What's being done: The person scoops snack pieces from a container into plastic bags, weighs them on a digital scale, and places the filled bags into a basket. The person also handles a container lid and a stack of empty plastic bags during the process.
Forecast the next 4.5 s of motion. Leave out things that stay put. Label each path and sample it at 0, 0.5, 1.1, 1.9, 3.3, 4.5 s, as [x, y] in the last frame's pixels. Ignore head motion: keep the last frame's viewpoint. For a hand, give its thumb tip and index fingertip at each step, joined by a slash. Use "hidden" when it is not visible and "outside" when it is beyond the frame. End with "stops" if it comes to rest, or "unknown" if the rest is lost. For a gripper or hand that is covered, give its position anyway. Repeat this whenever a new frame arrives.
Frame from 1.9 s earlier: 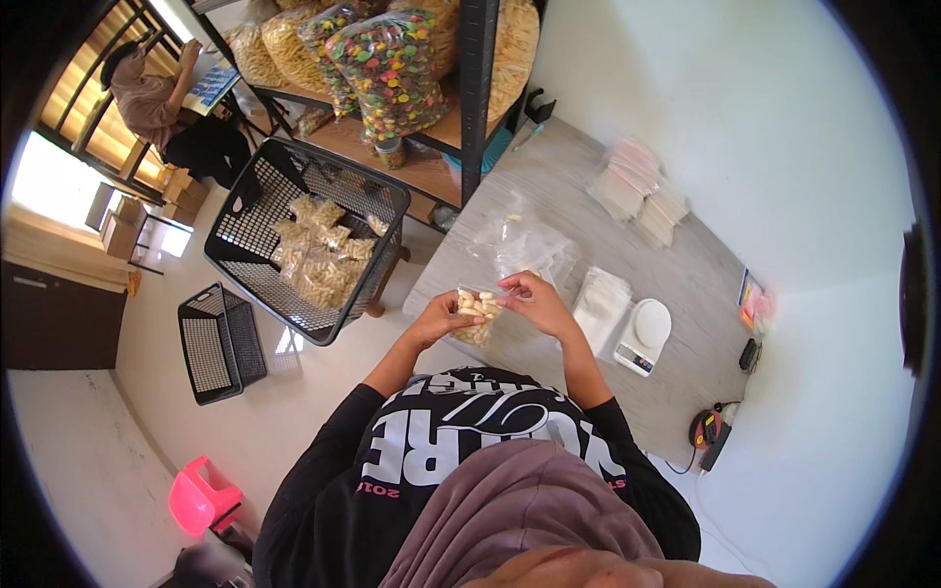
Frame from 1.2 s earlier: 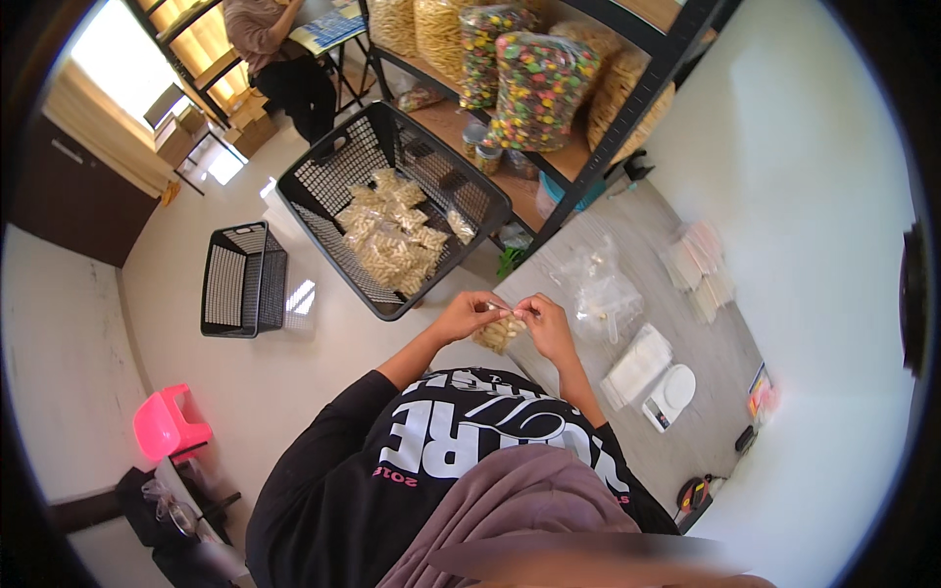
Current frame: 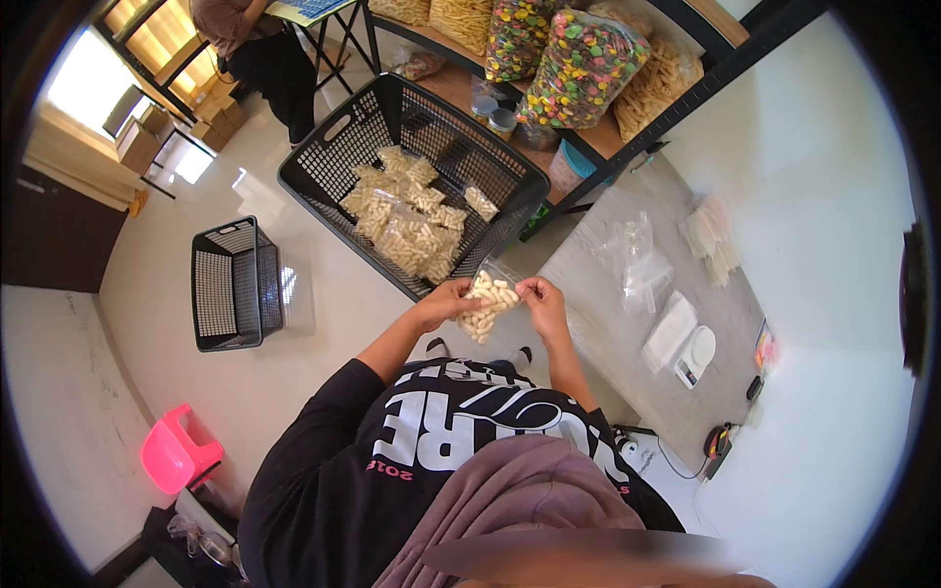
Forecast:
small clear bag of pale snack sticks: [487, 301] [437, 243] [438, 220] hidden hidden hidden
small clear bag of pale snack sticks: [481, 203] [481, 203] [481, 203] [469, 208] [642, 346] [652, 336]
left hand: [487, 303]/[489, 294] [437, 251]/[427, 238] [442, 216]/[433, 204] [481, 210]/[455, 212] [627, 344]/[626, 324] [640, 336]/[636, 339]
right hand: [518, 288]/[517, 289] [559, 306]/[571, 295] [562, 320]/[584, 305] [549, 331]/[576, 316] [663, 331]/[660, 326] [647, 346]/[649, 341]

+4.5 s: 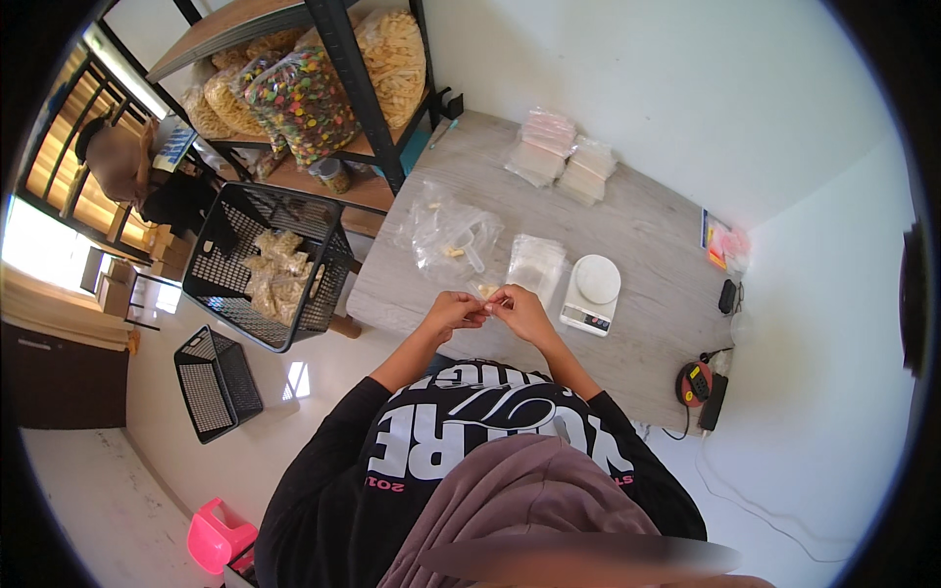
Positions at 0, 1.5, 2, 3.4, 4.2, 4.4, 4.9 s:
small clear bag of pale snack sticks: [482, 297] [488, 305] [493, 294] [387, 220] [404, 213] [405, 223] [393, 257]
left hand: [481, 303]/[484, 308] [493, 303]/[488, 311] [493, 324]/[473, 280] [407, 210]/[408, 196] [421, 214]/[433, 198] [419, 229]/[429, 204] [409, 257]/[398, 231]
right hand: [489, 310]/[494, 304] [500, 305]/[502, 303] [510, 298]/[514, 294] [492, 263]/[494, 255] [498, 272]/[500, 264] [502, 273]/[504, 265] [505, 261]/[504, 254]

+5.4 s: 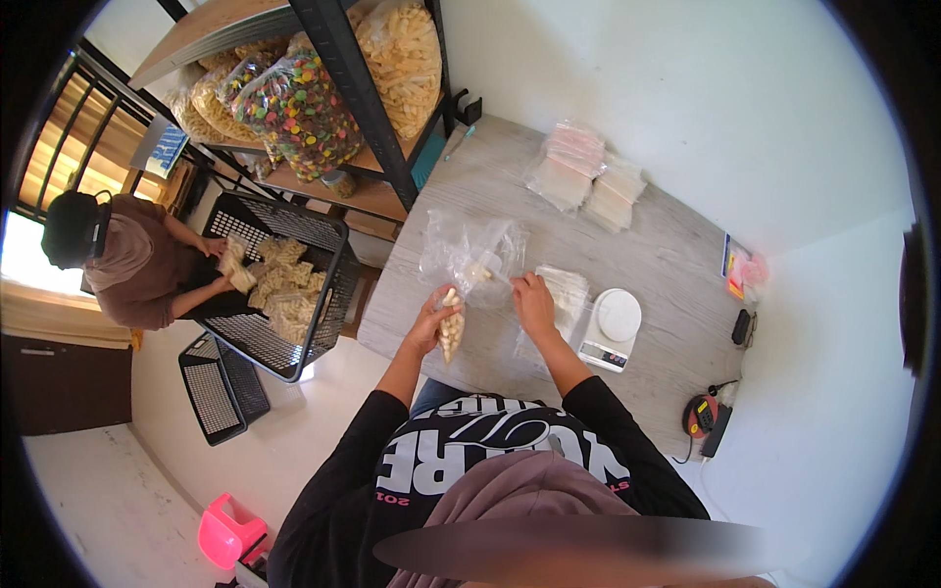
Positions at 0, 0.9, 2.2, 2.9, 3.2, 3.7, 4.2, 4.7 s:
small clear bag of pale snack sticks: [451, 323] [426, 309] [408, 260] [419, 267] [414, 276] [459, 299] [468, 303] [440, 327]
clear plastic scoop: [490, 269] [496, 278] [482, 259] [495, 268] [515, 274] [500, 294] [492, 304] [500, 267]
left hand: [458, 308]/[454, 288] [439, 299]/[436, 273] [427, 253]/[433, 236] [438, 268]/[444, 244] [431, 281]/[426, 250] [478, 315]/[458, 273] [490, 318]/[463, 274] [427, 322]/[451, 260]
right hand: [516, 292]/[513, 284] [523, 299]/[520, 293] [498, 279]/[499, 271] [518, 288]/[516, 285] [547, 300]/[543, 293] [552, 307]/[543, 297] [530, 343]/[521, 328] [520, 287]/[519, 270]

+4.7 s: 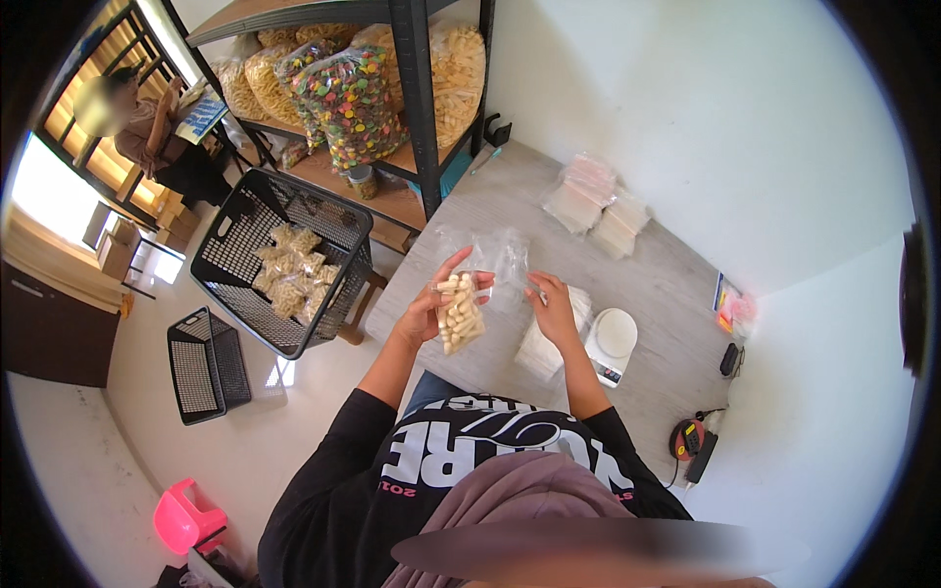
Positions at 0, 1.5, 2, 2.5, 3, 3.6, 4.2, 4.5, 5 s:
small clear bag of pale snack sticks: [459, 310] [495, 352] [457, 365] [391, 351] [306, 286] hidden hidden hidden hidden
large clear plastic bag: [490, 259] [490, 259] [490, 259] [490, 259] [490, 259] [490, 259] [470, 256] stops
left hand: [450, 300]/[475, 253] [505, 329]/[505, 327] [460, 343]/[462, 342] [390, 333]/[392, 330] [315, 290]/[315, 268] [434, 304]/[439, 291] [434, 300]/[425, 286] [434, 303]/[426, 291] [432, 296]/[421, 284]
right hand: [530, 291]/[531, 276] [523, 335]/[527, 332] [473, 346]/[477, 343] [405, 341]/[409, 334] [450, 363]/[454, 351] [526, 382]/[531, 374] [508, 289]/[508, 280] [513, 292]/[513, 283] [581, 332]/[588, 321]

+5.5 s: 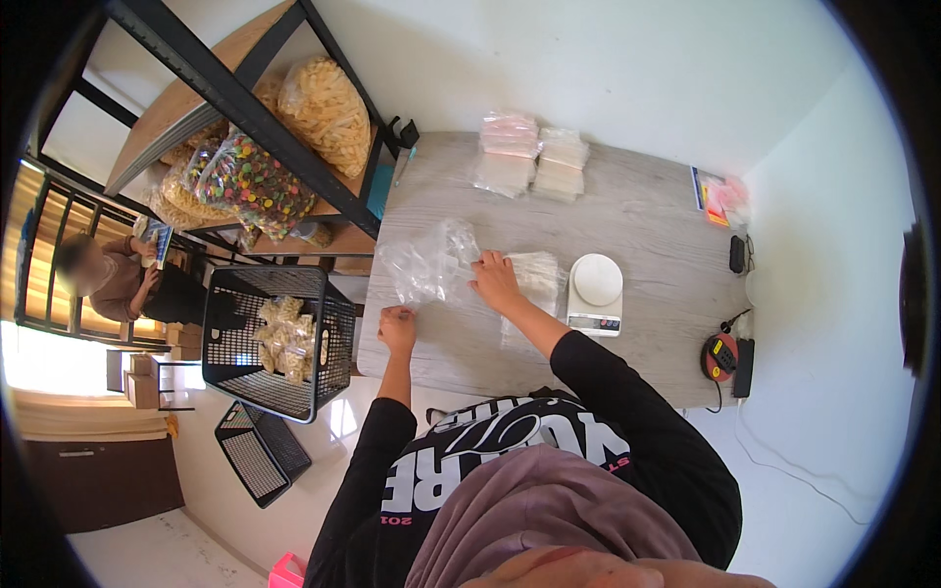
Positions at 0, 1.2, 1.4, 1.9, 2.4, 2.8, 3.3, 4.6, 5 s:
large clear plastic bag: [429, 263] [431, 309] [428, 310] [427, 325] [418, 325] [419, 328] [428, 304] [449, 335] [443, 332]
clear plastic scoop: [460, 265] [637, 293] stops
left hand: [413, 314]/[407, 313] [414, 360]/[410, 359] [407, 361]/[404, 360] [379, 369]/[378, 367] [369, 320]/[366, 315] [385, 280]/[381, 274] [402, 343]/[393, 328] [383, 357]/[378, 346] [412, 307]/[401, 300]
right hand: [475, 281]/[477, 272] [507, 349]/[510, 331] [476, 350]/[479, 339] [521, 340]/[523, 336] [463, 303]/[454, 287] [438, 302]/[430, 302] [476, 341]/[470, 332] [555, 360]/[560, 347] [490, 332]/[481, 321]

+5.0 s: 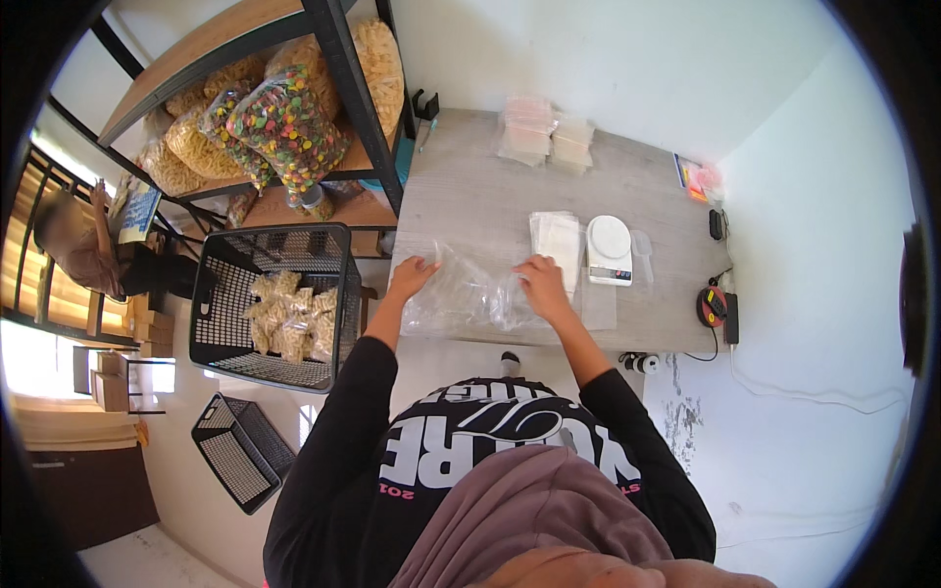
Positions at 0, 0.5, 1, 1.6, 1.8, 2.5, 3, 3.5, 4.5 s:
large clear plastic bag: [470, 290] [472, 296] [477, 255] [453, 277] [449, 278] [477, 281] [490, 314] [494, 372] [509, 564]
left hand: [438, 266]/[422, 262] [446, 251]/[439, 253] [399, 239]/[396, 232] [425, 340]/[430, 337] [422, 347]/[426, 344] [412, 312]/[404, 287] [476, 330]/[488, 302] [479, 384]/[495, 356] [503, 550]/[514, 548]
right hand: [525, 283]/[517, 271] [527, 299]/[527, 302] [567, 264]/[566, 258] [513, 273]/[520, 258] [522, 261]/[525, 253] [551, 287]/[544, 290] [560, 342]/[546, 335] [534, 405]/[524, 393] [532, 578]/[539, 574]

